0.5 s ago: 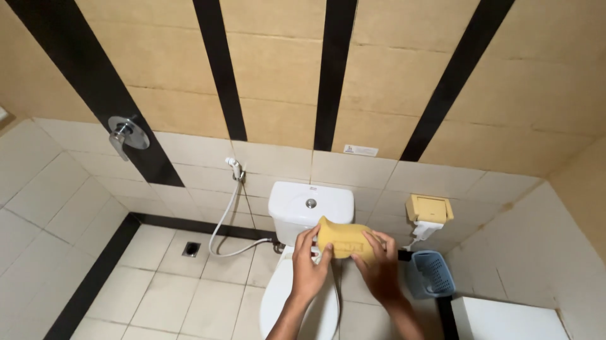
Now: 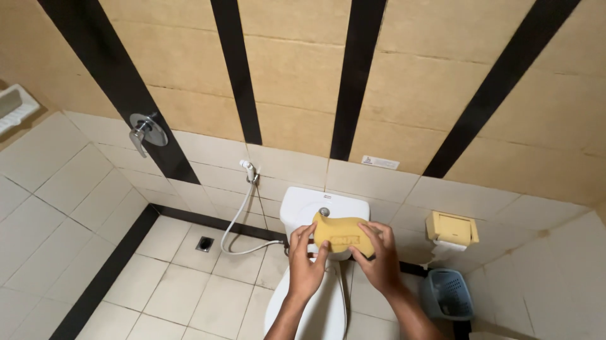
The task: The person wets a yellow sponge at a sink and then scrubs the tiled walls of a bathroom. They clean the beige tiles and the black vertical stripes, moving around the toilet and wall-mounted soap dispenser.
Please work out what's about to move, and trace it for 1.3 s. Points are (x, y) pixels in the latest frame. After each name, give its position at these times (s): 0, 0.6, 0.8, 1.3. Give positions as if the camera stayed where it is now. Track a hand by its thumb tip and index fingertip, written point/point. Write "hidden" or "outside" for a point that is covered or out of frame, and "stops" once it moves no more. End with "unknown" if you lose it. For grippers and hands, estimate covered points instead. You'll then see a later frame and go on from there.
yellow sponge: (343, 235) (329, 199) (334, 187) (345, 144)
left hand: (325, 243)/(317, 222) (312, 207)/(307, 190) (319, 194)/(313, 175) (332, 154)/(325, 135)
right hand: (351, 249)/(360, 224) (338, 210)/(345, 192) (345, 201)/(352, 181) (355, 160)/(362, 141)

